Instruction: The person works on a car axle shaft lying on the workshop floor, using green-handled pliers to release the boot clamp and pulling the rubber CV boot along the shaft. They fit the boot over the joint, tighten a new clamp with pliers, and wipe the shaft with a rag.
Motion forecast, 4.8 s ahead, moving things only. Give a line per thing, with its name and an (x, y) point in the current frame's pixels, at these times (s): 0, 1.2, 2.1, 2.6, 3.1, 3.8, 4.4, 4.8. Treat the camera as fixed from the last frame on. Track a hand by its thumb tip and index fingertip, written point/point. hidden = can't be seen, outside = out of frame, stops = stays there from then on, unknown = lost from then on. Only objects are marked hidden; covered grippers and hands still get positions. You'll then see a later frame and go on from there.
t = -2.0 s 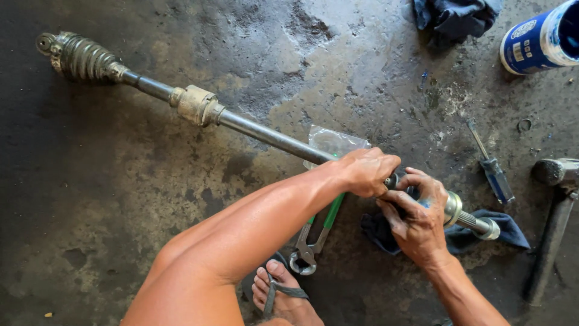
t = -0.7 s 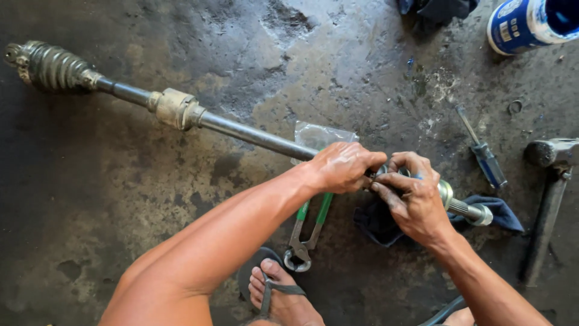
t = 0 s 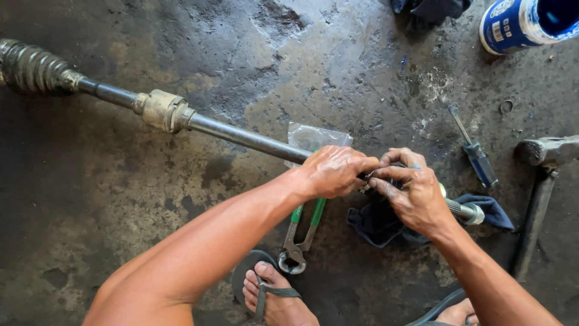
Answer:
car axle shaft with rubber boots: (240, 137) (238, 138) (256, 144) (267, 144) (262, 146) (255, 148) (249, 147) (250, 147)
left hand: (363, 185)/(361, 173) (358, 186)/(367, 179) (357, 194)/(360, 195) (365, 191)/(368, 181) (367, 189)/(371, 181) (357, 188)/(364, 169) (353, 181)/(364, 162) (361, 182)/(363, 162)
right hand: (371, 183)/(372, 180) (370, 175)/(370, 179) (377, 201)/(386, 185) (375, 194)/(381, 179) (376, 189)/(380, 178) (369, 192)/(375, 181) (368, 196)/(374, 184) (374, 195)/(369, 174)

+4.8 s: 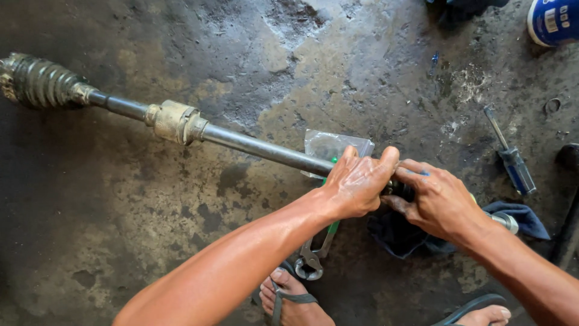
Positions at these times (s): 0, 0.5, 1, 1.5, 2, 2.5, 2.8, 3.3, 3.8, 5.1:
car axle shaft with rubber boots: (260, 149) (262, 149) (257, 149) (262, 149) (268, 151) (267, 149) (270, 148) (271, 146) (273, 146) (259, 143)
left hand: (379, 187)/(382, 167) (377, 186)/(381, 165) (364, 187)/(382, 167) (383, 197)/(369, 183) (387, 197)/(385, 186) (387, 198)/(387, 183) (387, 198)/(385, 178) (386, 195)/(391, 168) (378, 190)/(390, 176) (378, 195)/(372, 187)
right hand: (393, 201)/(389, 177) (391, 201)/(384, 184) (383, 203)/(385, 179) (387, 201)/(388, 174) (387, 200)/(392, 172) (388, 201)/(390, 169) (388, 201)/(393, 170) (388, 209)/(399, 172) (401, 197)/(404, 185) (395, 191)/(394, 185)

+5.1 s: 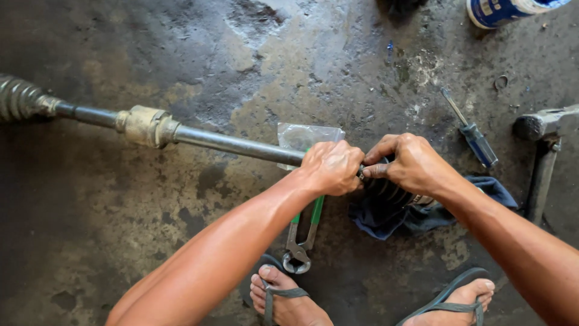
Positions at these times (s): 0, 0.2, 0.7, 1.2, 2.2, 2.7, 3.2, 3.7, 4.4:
car axle shaft with rubber boots: (233, 145) (234, 145) (236, 151) (236, 151) (270, 151) (273, 146) (278, 139) (269, 139) (248, 130)
steel sledge hammer: (544, 163) (544, 163) (544, 163) (544, 163) (505, 180) (495, 171) (483, 160) (473, 151) (411, 168)
left hand: (353, 178)/(346, 173) (348, 176)/(348, 174) (353, 188)/(349, 179) (363, 191)/(356, 173) (358, 186)/(366, 170) (342, 184)/(363, 160) (355, 177)/(363, 161) (368, 179)/(362, 164) (370, 175)/(355, 158)
right hand: (368, 173)/(367, 169) (368, 174)/(368, 169) (367, 178)/(369, 171) (368, 170)/(371, 167) (247, 284)/(252, 293) unknown

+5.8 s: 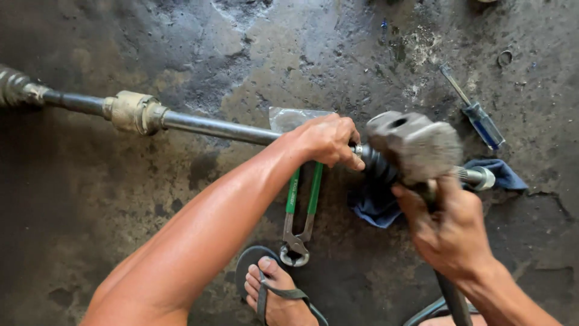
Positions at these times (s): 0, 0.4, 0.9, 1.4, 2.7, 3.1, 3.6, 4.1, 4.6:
green-handled pliers: (300, 215) (300, 215) (300, 215) (300, 213) (389, 259) (373, 255) (412, 233) (379, 253) (377, 245)
steel sledge hammer: (425, 177) (430, 118) (469, 82) stops
small metal boot clamp: (358, 150) (358, 153) (360, 153) (360, 158) (366, 160) stops
left hand: (357, 169)/(346, 157) (357, 171)/(345, 164) (360, 163)/(354, 148) (366, 153)/(357, 149) (369, 153)/(363, 149) (367, 153)/(362, 146) (367, 150)/(363, 143) stops
right hand: (407, 196)/(411, 164) (437, 145)/(445, 88) (381, 208)/(362, 190) (317, 221)/(301, 216) (402, 274)/(375, 235) (397, 292)/(378, 257) (430, 284)/(429, 264) (402, 282)/(392, 264) (397, 259)/(387, 248)

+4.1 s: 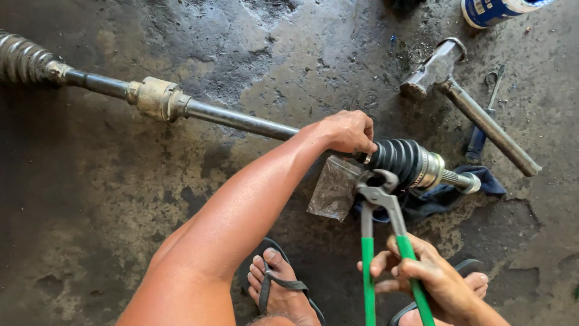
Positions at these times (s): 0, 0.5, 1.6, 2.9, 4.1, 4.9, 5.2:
green-handled pliers: (383, 243) (384, 233) (408, 211) (328, 192) (419, 229) (484, 276) (362, 263)
dark blue rag: (431, 199) (431, 199) (431, 199) (431, 199) (388, 271) (380, 311) (325, 313)
left hand: (371, 150)/(365, 145) (369, 149)/(364, 143) (370, 148)/(360, 145) (305, 215)/(298, 189) (383, 253)/(386, 219) (416, 302)/(433, 252) (393, 271)/(377, 260)
right hand: (402, 271)/(393, 255) (401, 247)/(390, 239) (429, 208)/(422, 208) (332, 221)/(334, 214) (433, 269)/(410, 257) outside/(393, 277) (339, 301)/(335, 275)

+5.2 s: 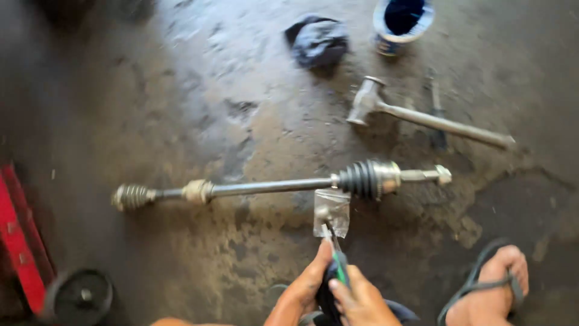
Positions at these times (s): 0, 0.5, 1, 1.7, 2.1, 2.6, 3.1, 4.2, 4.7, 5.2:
car axle shaft with rubber boots: (262, 187) (262, 187) (262, 187) (262, 187) (262, 187) (262, 187) (262, 187) (258, 189) (251, 192) (250, 194)
green-handled pliers: (335, 254) (334, 248) (328, 252) (317, 250) (327, 258) (344, 270) (349, 288) (350, 271) (338, 262) (331, 258)
dark blue rag: (327, 297) (331, 270) (324, 276) (322, 298) (341, 289) (371, 285) (368, 294) outside stops
small metal boot clamp: (335, 181) (335, 181) (335, 181) (335, 181) (335, 181) (335, 181) (335, 181) (336, 190) (333, 194) (332, 194)
left hand: (337, 250)/(345, 249) (339, 242)/(342, 249) (333, 240)/(333, 251) (322, 239)/(330, 237) (332, 234)/(333, 242) (357, 267)/(344, 241) (363, 290)/(356, 252) (336, 194)/(334, 183) (338, 191)/(337, 187) (336, 189)/(337, 187)
right hand: (337, 287)/(337, 270) (322, 263)/(317, 255) (318, 261)/(314, 263) (314, 257)/(308, 265) (341, 280)/(337, 298) (352, 284)/(353, 289) (361, 308)/(356, 277) (343, 289)/(352, 245) (326, 276)/(345, 240) (317, 262)/(347, 240)

